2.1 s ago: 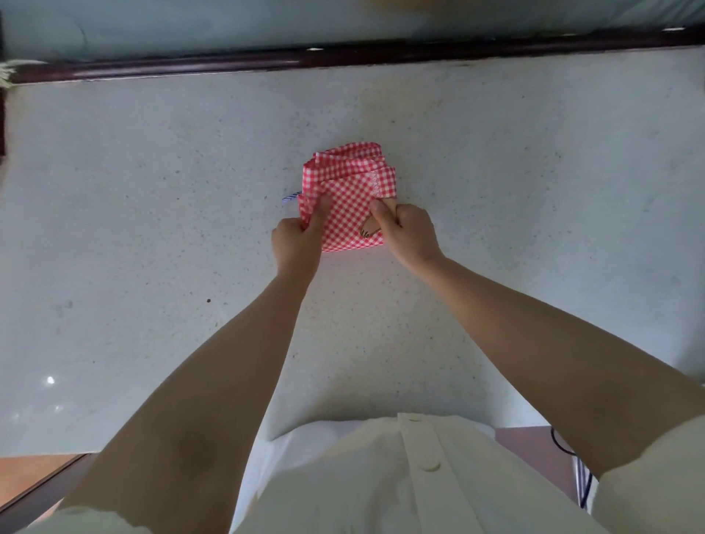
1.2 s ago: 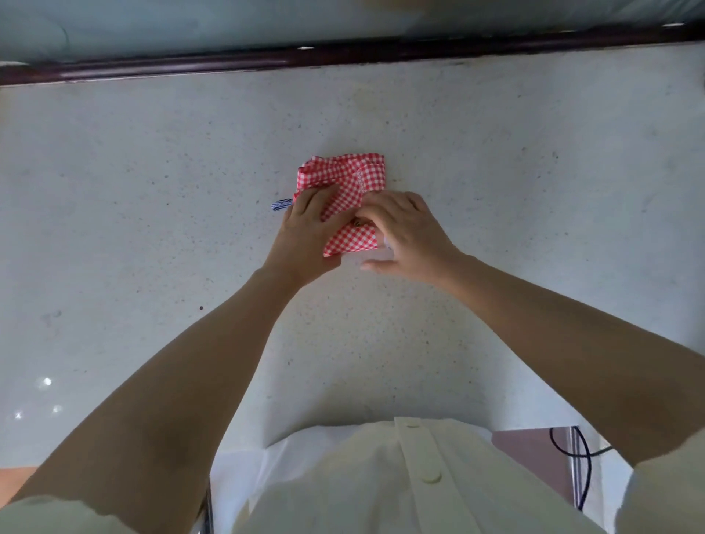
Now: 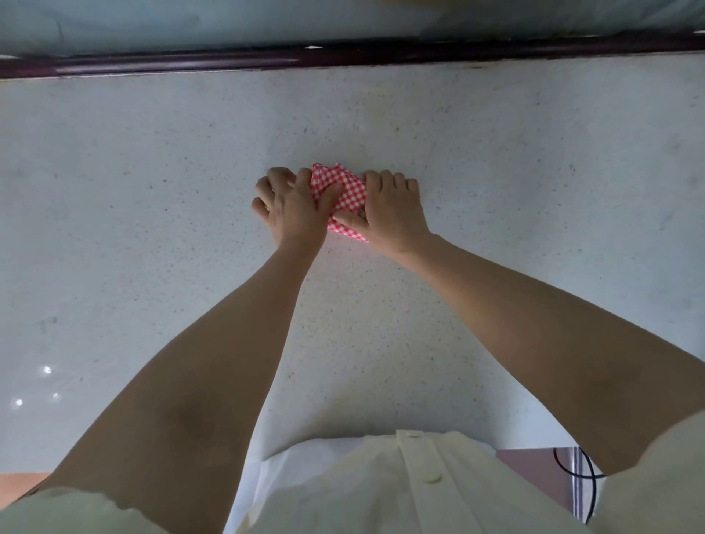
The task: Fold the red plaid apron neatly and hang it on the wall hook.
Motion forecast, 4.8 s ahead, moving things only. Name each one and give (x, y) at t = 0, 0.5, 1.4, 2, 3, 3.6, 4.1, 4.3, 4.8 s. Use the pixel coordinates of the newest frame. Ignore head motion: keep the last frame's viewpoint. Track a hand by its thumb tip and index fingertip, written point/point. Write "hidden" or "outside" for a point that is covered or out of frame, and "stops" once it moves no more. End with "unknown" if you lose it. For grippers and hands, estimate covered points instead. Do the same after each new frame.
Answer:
red plaid apron: (346, 200) (350, 218) (384, 346) (360, 367) (368, 388) (367, 365) (364, 356) stops
left hand: (337, 181)/(307, 179) (355, 226)/(361, 242) (395, 364)/(371, 317) (369, 397)/(350, 346) (383, 402)/(374, 362) (378, 376)/(356, 322) (373, 367)/(355, 315) (371, 364)/(352, 309) (372, 370)/(360, 316)
right hand: (334, 210)/(378, 195) (358, 216)/(375, 223) (425, 288)/(441, 310) (487, 234)/(490, 229) (381, 361)/(366, 345) (375, 346)/(381, 343) (379, 333)/(376, 330) (378, 337)/(371, 320) (378, 334)/(377, 321)

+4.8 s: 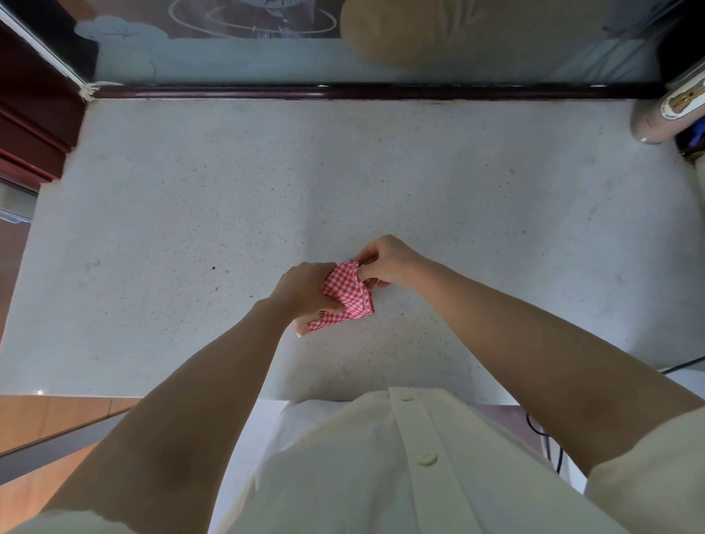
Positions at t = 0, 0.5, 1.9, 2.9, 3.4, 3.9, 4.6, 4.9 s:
red plaid apron: (340, 295) (344, 293) (346, 261) (342, 244) (344, 244) (345, 242) (330, 261) (323, 265)
left hand: (348, 307)/(342, 268) (349, 305)/(339, 266) (351, 269)/(322, 240) (331, 251)/(325, 222) (331, 246)/(321, 228) (334, 243)/(317, 229) (312, 263)/(300, 248) (314, 271)/(298, 257)
right hand: (353, 273)/(355, 267) (357, 261)/(354, 272) (357, 253)/(351, 257) (384, 211)/(393, 228) (400, 223)/(389, 224) (397, 228)/(391, 234) (401, 259)/(398, 270) (340, 277)/(336, 271)

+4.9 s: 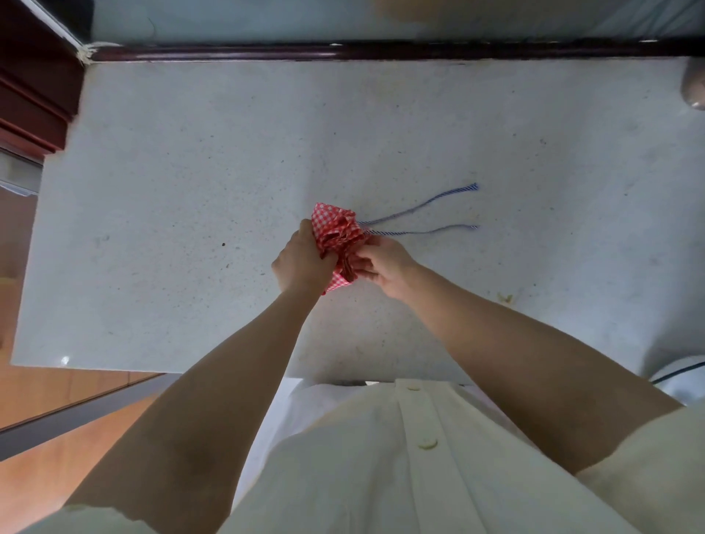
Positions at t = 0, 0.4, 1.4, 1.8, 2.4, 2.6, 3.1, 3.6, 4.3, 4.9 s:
red plaid apron: (336, 243) (338, 240) (362, 233) (367, 223) (379, 229) (363, 230) (348, 235) (347, 235) (367, 239) (390, 235)
left hand: (326, 250)/(309, 234) (333, 243)/(315, 233) (346, 224)/(323, 211) (374, 213)/(366, 230) (385, 209)/(375, 222) (370, 213)/(357, 222) (345, 213)/(349, 223) (349, 215)/(338, 216) (330, 207)/(347, 201) (370, 252)/(370, 246)
right hand: (353, 256)/(349, 250) (350, 243)/(354, 245) (369, 212)/(382, 205) (387, 194)/(393, 196) (404, 190)/(401, 204) (409, 205)/(392, 211) (390, 209)/(383, 212) (356, 222)/(372, 249) (372, 230)/(368, 230) (384, 221)/(398, 222)

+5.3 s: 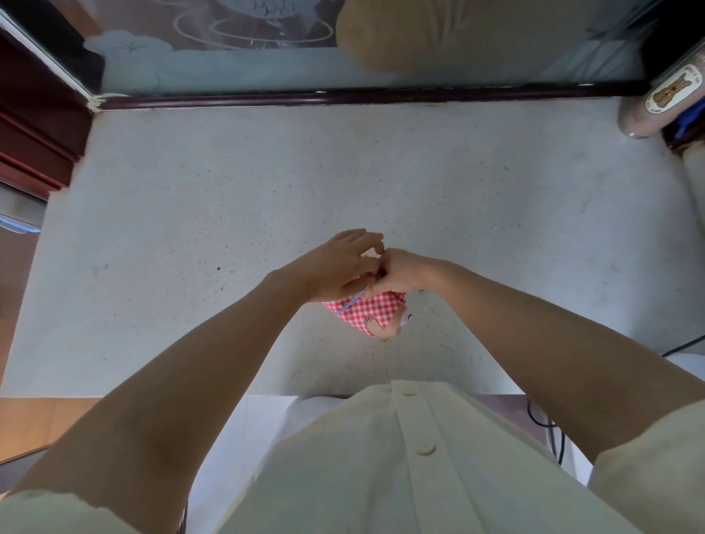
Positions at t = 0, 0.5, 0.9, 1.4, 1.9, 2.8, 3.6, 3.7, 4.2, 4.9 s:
red plaid apron: (367, 308) (359, 311) (345, 288) (341, 248) (350, 244) (365, 253) stops
left hand: (373, 274)/(377, 268) (368, 275)/(367, 278) (333, 250)/(329, 260) (298, 228)/(304, 239) (316, 235)/(322, 250) (348, 270)/(353, 264) (368, 235)/(369, 245) (370, 235)/(369, 246) (371, 235)/(369, 240) (374, 244)/(376, 241)
right hand: (361, 297)/(370, 291) (360, 301)/(368, 291) (352, 250)/(360, 252) (345, 250)/(357, 262) (354, 259)/(358, 248) (361, 266)/(362, 251) (358, 265)/(369, 238) (366, 264)/(374, 243) (397, 251)/(394, 246) (385, 251)/(393, 250)

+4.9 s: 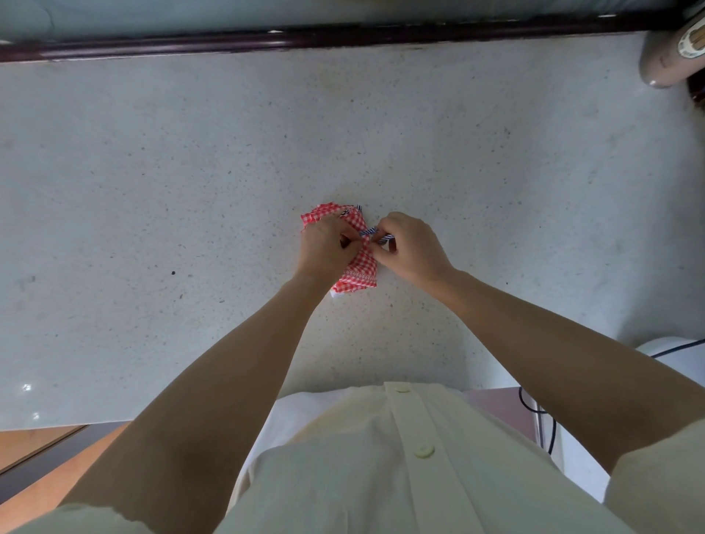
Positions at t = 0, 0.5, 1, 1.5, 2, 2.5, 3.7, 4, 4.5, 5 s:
red plaid apron: (349, 249) (350, 249) (350, 250) (347, 250) (342, 251) (340, 249) (333, 245) stops
left hand: (355, 236)/(356, 232) (357, 238)/(357, 237) (359, 237)/(355, 235) (357, 232)/(350, 234) (354, 236)/(350, 234) (347, 242)/(341, 238) (343, 232)/(333, 232) (348, 230)/(339, 228) (343, 227)/(344, 220) (339, 226)/(337, 223)
right hand: (368, 245)/(378, 243) (361, 239)/(363, 240) (366, 237)/(361, 229) (366, 250)/(365, 246) (356, 242)/(363, 235) (353, 243)/(361, 237) (355, 238)/(356, 240) (364, 233)/(364, 237) (344, 223)/(348, 221) (342, 237)/(347, 233)

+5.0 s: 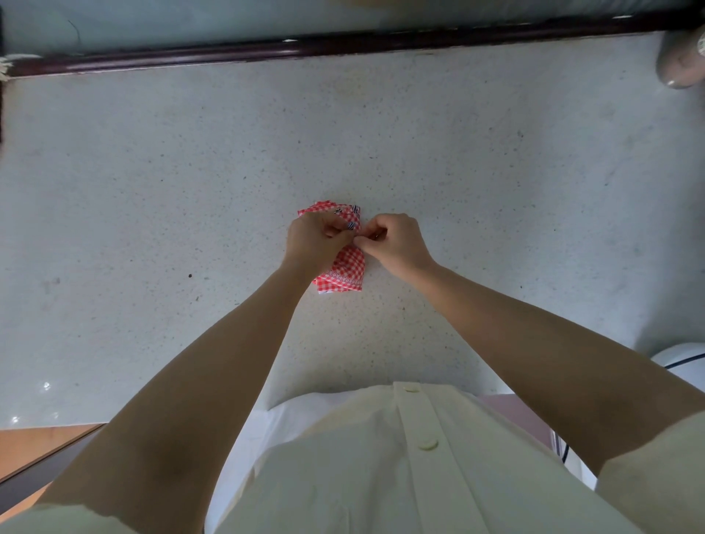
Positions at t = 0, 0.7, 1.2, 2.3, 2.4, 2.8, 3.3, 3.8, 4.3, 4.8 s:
red plaid apron: (343, 249) (344, 250) (341, 253) (336, 248) (334, 247) (340, 242) (425, 216) (571, 196) outside hidden
left hand: (351, 229)/(350, 227) (340, 224)/(350, 231) (348, 237)/(337, 230) (336, 239)/(326, 219) (333, 241)/(323, 221) (334, 231)/(328, 228) (409, 190)/(413, 202) (634, 148)/(557, 138) outside unknown
right hand: (355, 240)/(360, 236) (348, 231)/(368, 253) (354, 234)/(354, 244) (366, 243)/(370, 246) (354, 240)/(358, 246) (347, 238)/(360, 230) (439, 226)/(469, 196) (553, 229)/(549, 200) outside unknown

